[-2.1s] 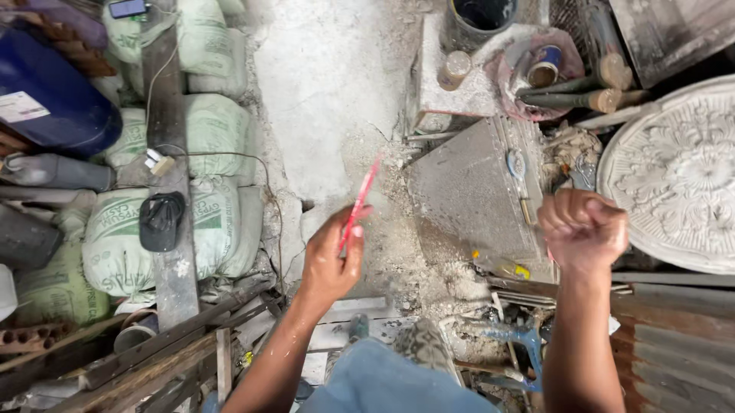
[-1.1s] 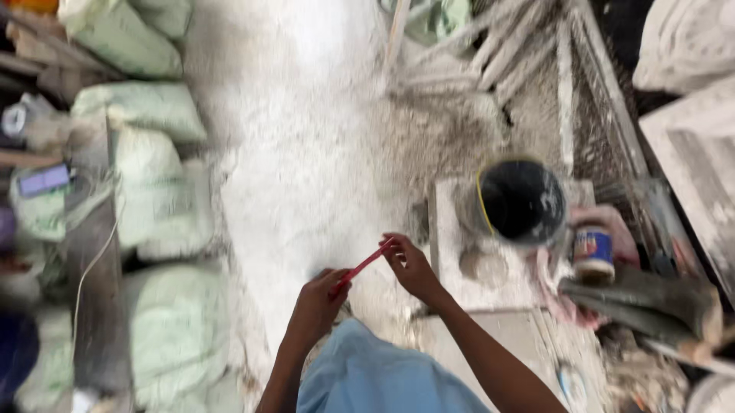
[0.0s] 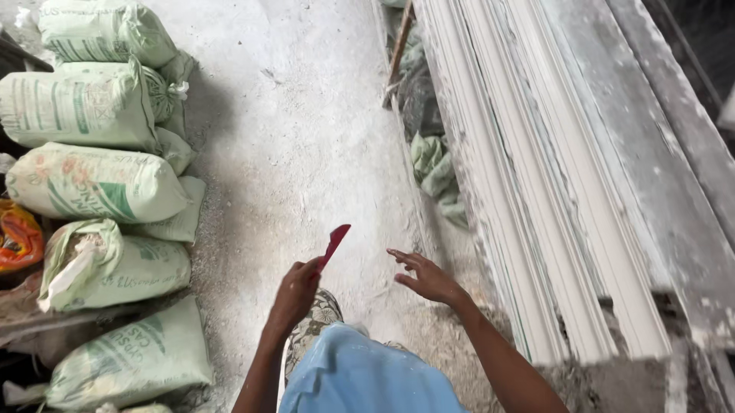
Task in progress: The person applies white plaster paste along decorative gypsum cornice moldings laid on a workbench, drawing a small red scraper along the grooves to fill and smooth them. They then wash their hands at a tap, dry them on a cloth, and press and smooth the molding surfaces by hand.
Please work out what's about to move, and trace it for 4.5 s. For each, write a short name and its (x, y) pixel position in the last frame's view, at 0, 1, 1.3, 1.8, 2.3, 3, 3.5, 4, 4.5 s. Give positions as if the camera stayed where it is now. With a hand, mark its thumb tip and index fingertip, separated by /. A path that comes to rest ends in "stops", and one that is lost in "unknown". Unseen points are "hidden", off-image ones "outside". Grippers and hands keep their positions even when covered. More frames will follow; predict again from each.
red plastic scraper: (333, 245) outside outside outside outside outside stops
left hand: (319, 274)/(319, 259) outside outside outside outside outside outside outside outside
right hand: (397, 271)/(399, 262) (347, 31)/(354, 36) outside outside outside outside outside unknown

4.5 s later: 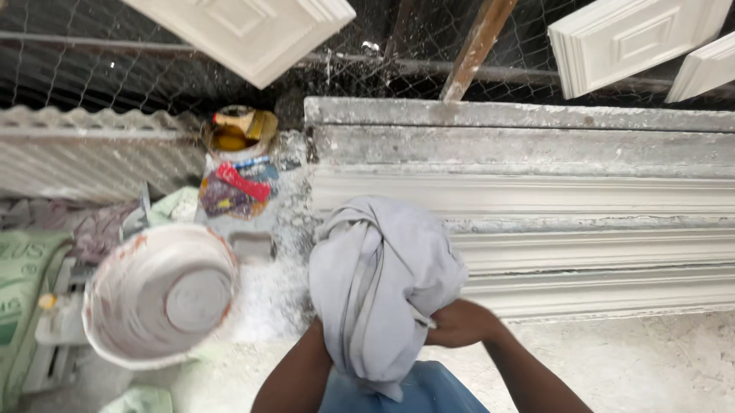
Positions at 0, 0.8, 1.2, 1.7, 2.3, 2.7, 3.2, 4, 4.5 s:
light grey cloth: (381, 285) outside outside (347, 408) outside outside outside (339, 401) (335, 401)
left hand: (375, 235)/(387, 225) outside outside outside/(334, 388) outside outside outside (327, 358)/(346, 333) outside
right hand: (420, 339)/(402, 308) (465, 315)/(457, 305) (299, 379)/(293, 360) outside/(321, 401) outside outside outside (320, 408)/(319, 376) (323, 385)/(322, 353)

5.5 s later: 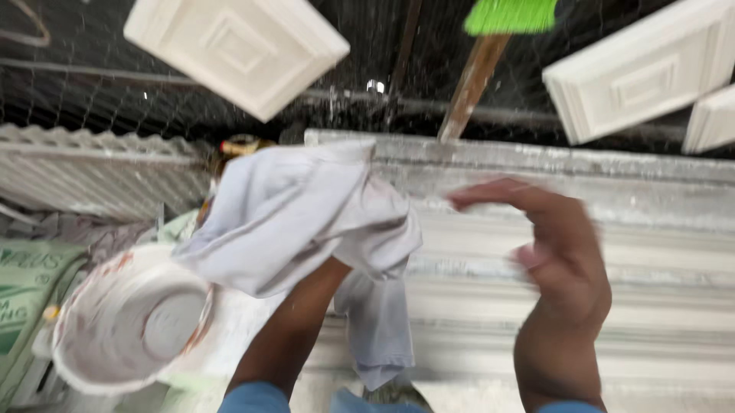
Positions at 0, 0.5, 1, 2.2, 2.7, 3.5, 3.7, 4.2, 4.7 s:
light grey cloth: (310, 224) outside (426, 59) stops
plaster-coated orange bucket: (134, 319) (134, 319) (134, 319) (184, 321) (175, 314) (117, 239) (111, 236) (172, 223) (184, 227)
small rectangular plastic container: (241, 277) (241, 277) (241, 277) (266, 273) (241, 274) (131, 258) (126, 254) (188, 237) (202, 242)
left hand: (395, 160)/(384, 135) outside unknown
right hand: (502, 264)/(477, 211) (470, 216)/(468, 203) (396, 255)/(389, 252) (282, 284)/(274, 280) (260, 281)/(260, 275) (144, 261)/(145, 261) (190, 231)/(201, 230) (266, 288)/(274, 292) (364, 204)/(376, 193)

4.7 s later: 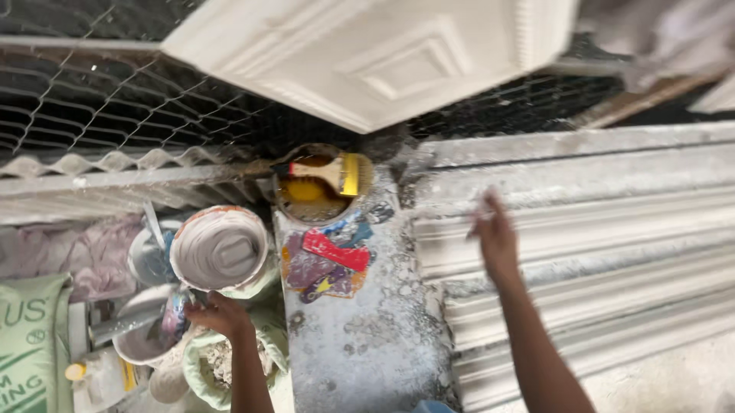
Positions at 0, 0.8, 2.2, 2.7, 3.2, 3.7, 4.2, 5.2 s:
dark purple patterned scraper: (322, 287) (322, 287) (326, 281) (349, 290) (341, 377) outside (357, 392) (417, 345)
left hand: (201, 281)/(173, 291) (576, 244)/(563, 202) (331, 301)/(320, 280) (339, 297)/(328, 300) (332, 393)/(328, 372) (290, 395)/(271, 380) (359, 404)/(331, 384) (425, 358)/(426, 350)
right hand: (482, 218)/(489, 197) (573, 183)/(537, 171) outside outside (402, 401)/(392, 392) (278, 403)/outside (363, 390)/(359, 379) (453, 412)/(441, 373)

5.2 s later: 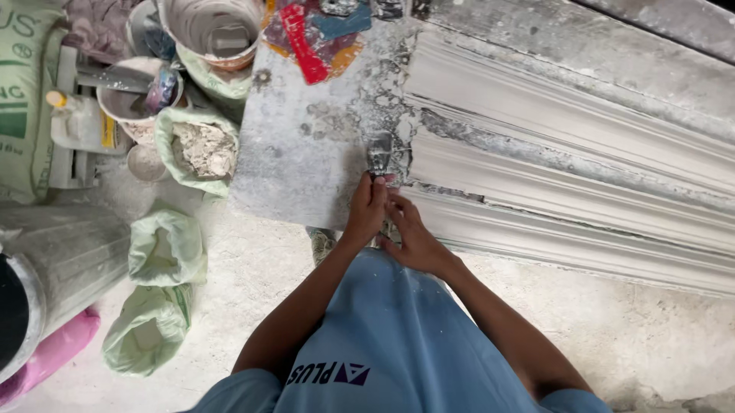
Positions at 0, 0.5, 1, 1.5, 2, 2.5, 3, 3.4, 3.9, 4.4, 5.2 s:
dark purple patterned scraper: (378, 161) (361, 245) (372, 237) (376, 230) (378, 224) (381, 220) (383, 216) hidden hidden hidden hidden
left hand: (381, 180)/(386, 180) (363, 269)/(351, 253) (366, 270)/(366, 241) (368, 255)/(366, 233) (376, 248)/(372, 236) (385, 233)/(378, 225) (376, 240)/(371, 225) (381, 239)/(376, 230) (391, 227)/(383, 218) (377, 232)/(373, 221) (384, 220)/(380, 204)
right hand: (388, 230)/(390, 191) (400, 226)/(390, 216) (360, 212)/(367, 212) (391, 195)/(396, 190) (400, 198)/(396, 189) stops

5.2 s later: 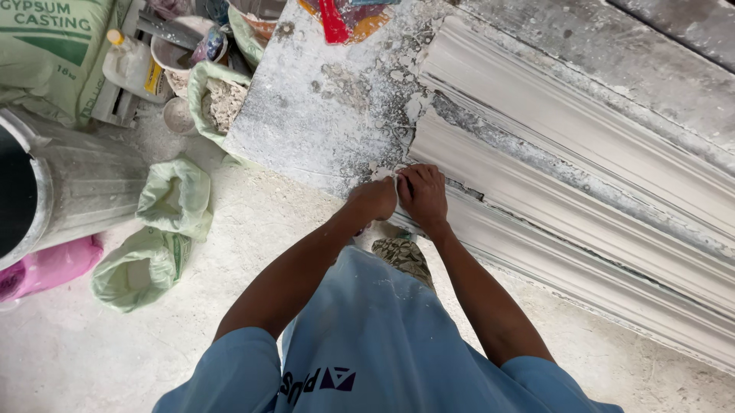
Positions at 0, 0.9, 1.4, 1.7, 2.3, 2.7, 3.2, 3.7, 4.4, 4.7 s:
dark purple patterned scraper: hidden (382, 194) (366, 220) (358, 233) (388, 164) hidden hidden hidden hidden hidden
left hand: (383, 205)/(383, 189) (371, 213)/(369, 198) (379, 205)/(378, 198) (393, 209)/(384, 201) (383, 180)/(379, 171) (387, 182)/(387, 169) (388, 180)/(386, 173) (390, 171)/(389, 164) (402, 175)/(400, 171) (411, 168)/(406, 168)
right hand: (401, 178)/(399, 173) (402, 191)/(406, 186) (407, 194)/(408, 194) (407, 197)/(406, 198) (410, 191)/(411, 194) (439, 149)/(433, 139) (390, 140)/(394, 145) (413, 121)/(404, 130) (430, 136)/(441, 139) (429, 136)/(438, 116)

